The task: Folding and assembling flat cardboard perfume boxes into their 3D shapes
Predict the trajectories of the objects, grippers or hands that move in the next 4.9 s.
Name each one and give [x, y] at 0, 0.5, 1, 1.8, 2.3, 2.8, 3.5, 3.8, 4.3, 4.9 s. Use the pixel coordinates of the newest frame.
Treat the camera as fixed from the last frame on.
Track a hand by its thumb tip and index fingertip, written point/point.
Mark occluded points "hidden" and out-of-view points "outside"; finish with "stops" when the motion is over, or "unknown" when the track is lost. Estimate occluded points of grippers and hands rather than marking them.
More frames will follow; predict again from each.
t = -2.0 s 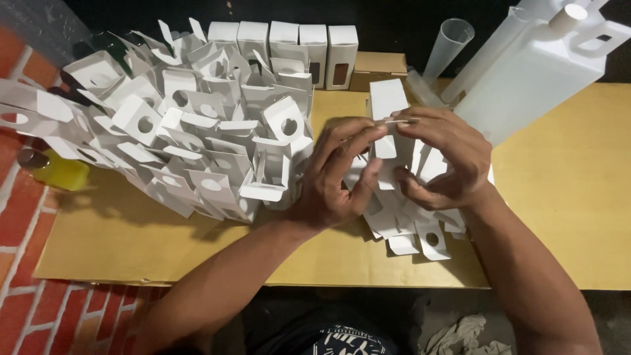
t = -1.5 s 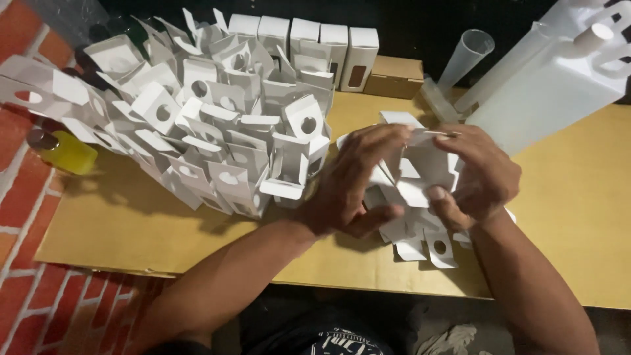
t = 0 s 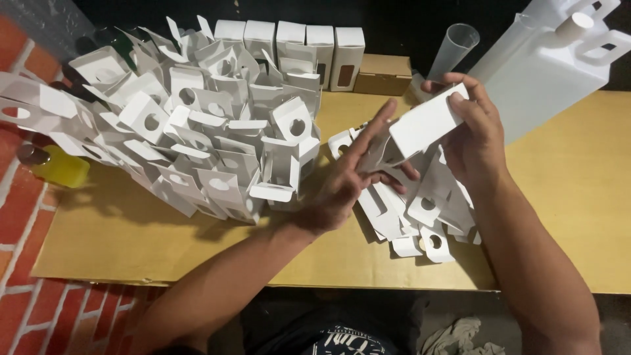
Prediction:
white cardboard perfume box with window: [424, 126] [421, 177] [410, 167] [414, 152] [421, 140] [411, 131] [405, 166] [404, 182] [413, 163] [413, 140]
left hand: [353, 182]/[388, 104] [402, 186]/[403, 135] [395, 178]/[388, 136] [389, 180]/[383, 131] [408, 182]/[374, 125] [385, 160]/[401, 154] [398, 194]/[395, 137] [409, 200]/[393, 162] [410, 219]/[391, 145] [377, 152]/[362, 135]
right hand: [457, 102]/[446, 80] [424, 116]/[404, 141] [437, 223]/[466, 147] [420, 165]/[545, 159] [449, 153]/[560, 158] [433, 145]/[447, 163] [431, 182]/[428, 194] [435, 174]/[439, 193] [431, 166]/[463, 155] [462, 111]/[459, 101]

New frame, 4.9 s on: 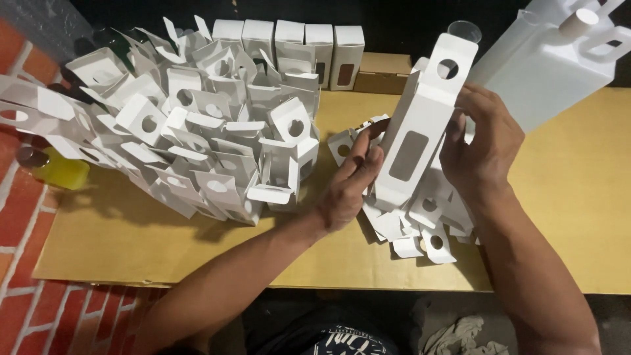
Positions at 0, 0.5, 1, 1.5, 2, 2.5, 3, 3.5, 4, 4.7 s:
white cardboard perfume box with window: [414, 138] [414, 129] [425, 142] [395, 172] [405, 176] [407, 157] [421, 163] [418, 170] [421, 164] [415, 158]
left hand: [377, 151]/[363, 134] [403, 174]/[382, 120] [397, 179]/[381, 133] [404, 185]/[389, 165] [404, 194]/[399, 177] [409, 191]/[402, 174] [400, 180]/[391, 191] [403, 177]/[406, 155] [399, 181]/[404, 165] [409, 187]/[391, 160]
right hand: [465, 108]/[461, 99] [492, 132]/[517, 57] [484, 115]/[486, 51] [449, 167]/[439, 99] [395, 172]/[402, 127] [389, 162]/[425, 105] [449, 124]/[399, 121] [438, 157]/[415, 132] [407, 184]/[439, 170] [433, 167]/[439, 172]

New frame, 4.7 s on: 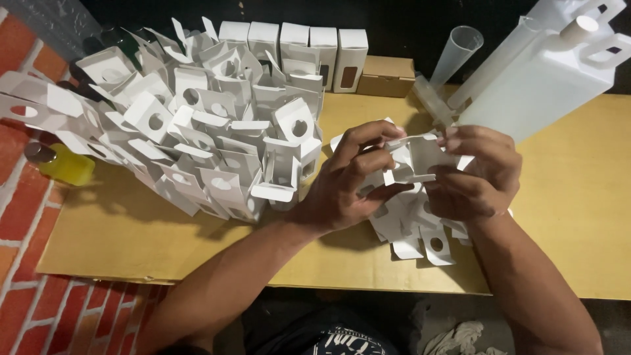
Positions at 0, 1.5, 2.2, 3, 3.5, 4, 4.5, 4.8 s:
white cardboard perfume box with window: [416, 160] [420, 168] [414, 175] [418, 177] [413, 177] stops
left hand: [411, 188]/[393, 161] [409, 199]/[407, 174] [402, 195]/[404, 184] [404, 195]/[403, 189] [405, 192]/[406, 182] [397, 188]/[394, 187] [396, 188]/[392, 185] [402, 189]/[395, 185]
right hand: [434, 168]/[440, 174] [413, 185]/[424, 174] [404, 190]/[424, 188] [434, 181]/[451, 201] [425, 186]/[439, 193] [429, 185]/[442, 196] [421, 174]/[434, 193] [416, 186]/[430, 187]

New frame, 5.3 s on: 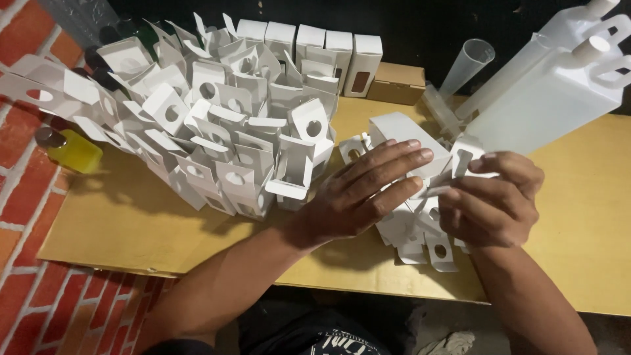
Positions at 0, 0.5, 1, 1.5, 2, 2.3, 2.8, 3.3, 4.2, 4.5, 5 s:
white cardboard perfume box with window: [409, 153] [402, 149] [403, 153] [420, 161] [434, 148] [430, 143] [433, 153] [438, 162] [427, 120] [430, 106] [422, 121]
left hand: [412, 188]/[417, 182] [415, 188]/[420, 183] [411, 189]/[416, 177] [411, 188]/[409, 170] [402, 173]/[406, 145] [406, 170]/[385, 141] [413, 189]/[389, 176] [416, 194]/[405, 169] [414, 181]/[401, 156] [408, 167]/[408, 137] [404, 166]/[408, 154]
right hand: [448, 193]/[447, 195] [416, 179]/[446, 175] [411, 185]/[427, 186] [437, 210]/[481, 151] [439, 147]/[459, 107] [533, 121]/[548, 77] [472, 157]/[467, 98] [443, 204]/[518, 118] [400, 161]/[408, 154] [418, 147]/[437, 104] [424, 162]/[418, 105]

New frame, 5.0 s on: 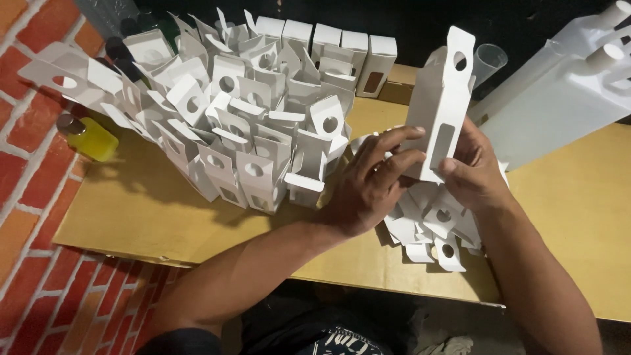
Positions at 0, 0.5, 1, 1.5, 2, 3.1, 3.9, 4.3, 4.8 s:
white cardboard perfume box with window: [437, 123] [364, 177] [333, 177] stops
white cardboard perfume box with window: hidden [408, 155] [408, 155] [408, 155] [412, 160] [434, 154] [464, 144] [467, 174] [442, 198]
left hand: [417, 167]/[423, 155] [455, 328]/[468, 307] [452, 298]/[457, 270] [447, 300]/[446, 260] [433, 230]/[425, 207] [445, 209]/[417, 129] [433, 198]/[424, 130] [435, 201]/[443, 144] [427, 190]/[433, 155]
right hand: [436, 164]/[431, 109] [362, 208]/[366, 162] [314, 204]/[328, 185] [338, 215]/[348, 139] [403, 162]/[429, 108] [459, 145]/[426, 124] [423, 157]/[438, 134] [424, 186]/[455, 119] [405, 193]/[437, 147]

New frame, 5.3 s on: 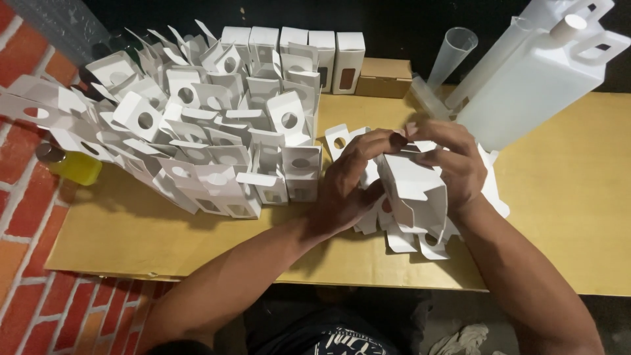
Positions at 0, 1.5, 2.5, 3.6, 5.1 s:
white cardboard perfume box with window: [414, 189] [419, 129] [409, 122] [409, 136] [397, 156]
left hand: [392, 178]/[398, 149] [401, 170]/[387, 120] [390, 159]/[378, 115] [390, 160]/[412, 157] [398, 180]/[400, 157]
right hand: [409, 159]/[416, 156] [413, 144]/[430, 100] [433, 147]/[426, 100] [415, 140]/[403, 99] [395, 141]/[404, 125]

